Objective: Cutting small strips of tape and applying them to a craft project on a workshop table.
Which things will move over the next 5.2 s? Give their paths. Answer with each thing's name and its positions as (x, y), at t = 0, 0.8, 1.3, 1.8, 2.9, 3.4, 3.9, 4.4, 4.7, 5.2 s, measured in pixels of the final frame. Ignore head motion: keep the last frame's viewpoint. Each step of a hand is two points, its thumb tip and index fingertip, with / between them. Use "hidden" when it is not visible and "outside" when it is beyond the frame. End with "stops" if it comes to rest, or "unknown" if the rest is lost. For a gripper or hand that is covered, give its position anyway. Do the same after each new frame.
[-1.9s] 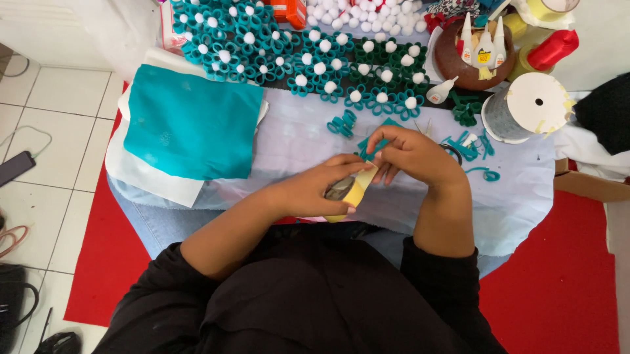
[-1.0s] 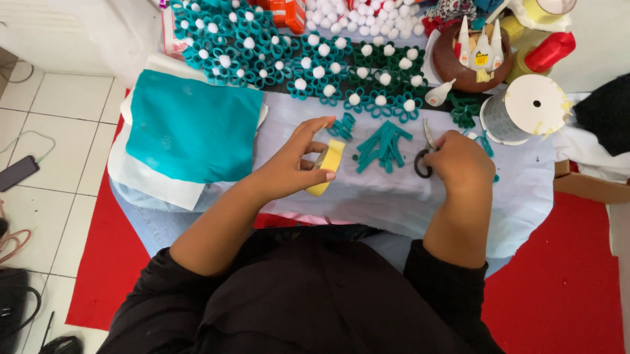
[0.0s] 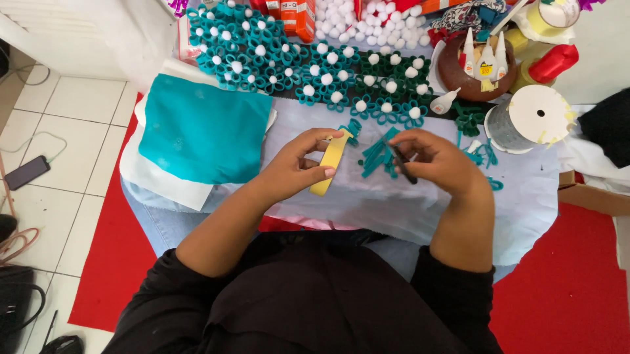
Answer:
yellow tape roll: (329, 164) (330, 168) (330, 170) (331, 170) (332, 168) (325, 166) (306, 157) (298, 150) stops
black-handled scissors: (399, 160) (374, 154) (373, 156) (372, 155) (374, 153) (375, 147) (375, 146) (351, 162) (347, 163) (348, 168)
left hand: (335, 171)/(340, 138) (335, 172)/(343, 140) (335, 176)/(344, 143) (335, 174)/(342, 142) (334, 173)/(342, 141) (326, 162)/(341, 136) (288, 141)/(327, 119) (277, 133)/(315, 110) stops
right hand: (397, 173)/(390, 143) (377, 166)/(370, 140) (371, 167)/(367, 148) (367, 168)/(367, 146) (371, 167)/(370, 147) (383, 158)/(371, 134) (373, 163)/(371, 135) (349, 176)/(340, 138) (342, 179)/(333, 134) (345, 182)/(336, 132)

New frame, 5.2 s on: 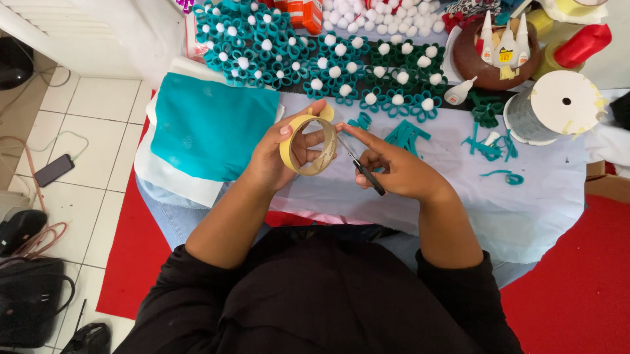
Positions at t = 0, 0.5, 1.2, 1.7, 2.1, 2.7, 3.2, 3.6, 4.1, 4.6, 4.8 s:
yellow tape roll: (308, 145) (318, 150) (334, 160) (333, 160) (333, 160) (321, 178) (323, 180) (322, 180) (322, 158) (332, 151) (336, 157)
black-handled scissors: (359, 164) (373, 148) (375, 153) (375, 150) (376, 150) (379, 155) (379, 163) (371, 165) (376, 150) (373, 155) (372, 156)
left hand: (290, 132)/(324, 103) (308, 142)/(319, 104) (337, 165)/(334, 104) (336, 163)/(332, 105) (336, 163)/(331, 106) (315, 161)/(346, 121) (315, 164)/(351, 132) (311, 159)/(349, 131) (318, 145)/(323, 98) (336, 157)/(321, 94) (340, 165)/(327, 99)
right hand: (357, 179)/(347, 127) (368, 166)/(365, 134) (366, 165)/(364, 137) (369, 164)/(367, 136) (376, 159)/(368, 136) (374, 169)/(371, 120) (370, 173)/(359, 133) (367, 180)/(353, 128) (369, 166)/(367, 138) (368, 171)/(364, 148) (368, 173)/(364, 152)

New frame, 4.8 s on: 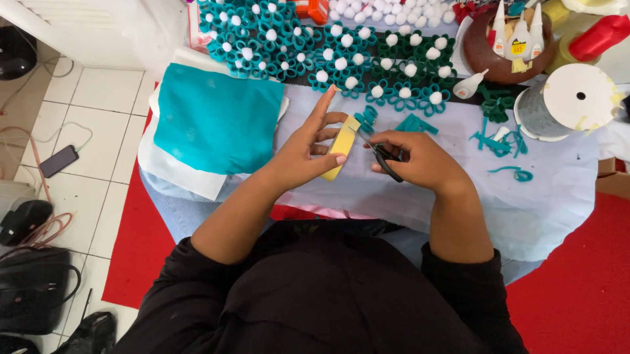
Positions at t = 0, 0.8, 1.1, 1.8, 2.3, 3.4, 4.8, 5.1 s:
yellow tape roll: (339, 149) (337, 156) (337, 157) (337, 154) (336, 155) (334, 154) (329, 174) (324, 173)
left hand: (343, 158)/(330, 90) (340, 164)/(325, 92) (339, 164)/(324, 92) (340, 160)/(323, 92) (339, 160)/(323, 92) (337, 159)/(323, 92) (322, 163)/(351, 119) (311, 156)/(351, 120)
right hand: (371, 167)/(368, 145) (367, 167)/(361, 143) (368, 165)/(363, 142) (367, 165)/(363, 141) (367, 163)/(364, 139) (368, 161)/(365, 136) (371, 161)/(367, 114) (379, 163)/(364, 115)

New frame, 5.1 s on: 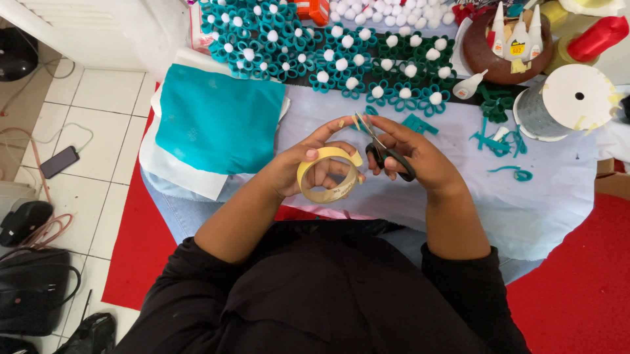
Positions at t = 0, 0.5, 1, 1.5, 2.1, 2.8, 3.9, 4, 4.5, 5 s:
yellow tape roll: (328, 174) (327, 176) (327, 174) (327, 175) (323, 168) (326, 174) (325, 171) (322, 169) (328, 144) (335, 155)
black-handled scissors: (379, 148) (379, 148) (377, 138) (378, 135) (374, 137) (369, 142) (367, 152) (371, 153) (375, 146) (375, 147)
left hand: (315, 157)/(354, 121) (313, 156)/(357, 124) (312, 146)/(359, 118) (313, 147)/(361, 118) (309, 150)/(345, 112) (316, 154)/(355, 117) (314, 152)/(350, 117) (311, 150)/(344, 111) (335, 143)/(318, 85) (348, 154)/(334, 93)
right hand: (383, 164)/(368, 117) (389, 161)/(366, 118) (395, 152)/(361, 110) (403, 148)/(363, 108) (377, 158)/(369, 107) (362, 163)/(369, 125) (362, 175)/(362, 160) (364, 172)/(366, 160) (371, 164)/(369, 140) (369, 164)/(366, 143)

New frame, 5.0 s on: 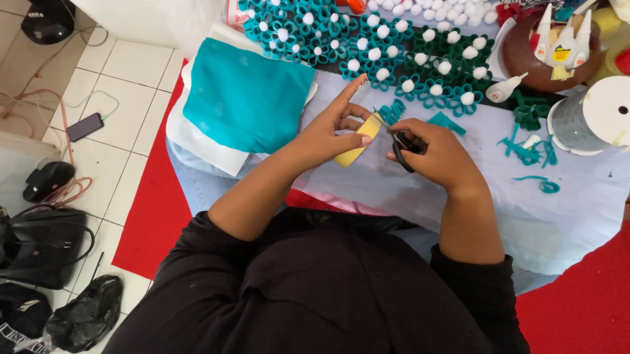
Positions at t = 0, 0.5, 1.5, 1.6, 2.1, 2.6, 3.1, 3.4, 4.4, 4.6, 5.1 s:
yellow tape roll: (356, 141) (356, 139) (360, 138) (358, 138) (350, 132) (345, 128) (348, 126) (346, 125) (357, 120) (352, 117) (350, 112)
black-handled scissors: (397, 138) (396, 138) (394, 137) (394, 137) (405, 132) (397, 241) (415, 252) (415, 252) (401, 163) (397, 141) (391, 122)
left hand: (369, 141)/(362, 78) (365, 134)/(356, 79) (365, 134)/(358, 82) (364, 132)/(357, 81) (348, 124)/(347, 79) (340, 108)/(345, 76) (343, 106)/(349, 78) (344, 102)/(348, 74) (357, 106)/(365, 62) (348, 101)/(358, 60) (351, 102)/(347, 59)
right hand: (389, 154)/(389, 132) (389, 153)/(388, 130) (389, 154)/(386, 130) (387, 155)/(386, 130) (388, 141)/(395, 116) (392, 253)/(394, 230) (408, 271)/(418, 246) (408, 272)/(418, 247) (387, 166)/(408, 145) (382, 135)/(406, 114) (377, 122)/(399, 103)

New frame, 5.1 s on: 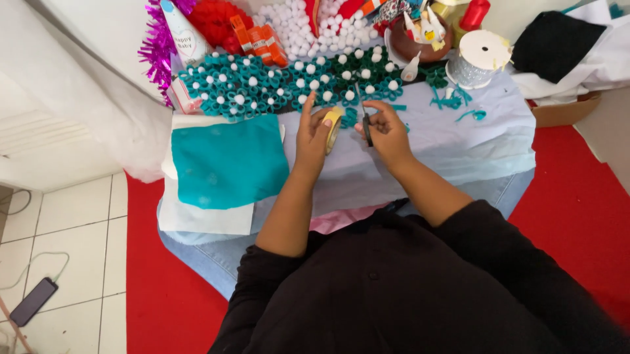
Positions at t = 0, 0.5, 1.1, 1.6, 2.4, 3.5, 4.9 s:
black-handled scissors: (365, 120) (361, 132) (351, 133) stops
left hand: (328, 121)/(310, 93) (315, 116)/(296, 92) (315, 119)/(295, 94) (320, 118)/(299, 94) (316, 118)/(296, 94) (324, 121)/(303, 94) (324, 121)/(304, 93)
right hand: (355, 126)/(364, 104) (351, 139)/(356, 115) (347, 147)/(349, 123) (350, 139)/(360, 126) (352, 143)/(352, 122) stops

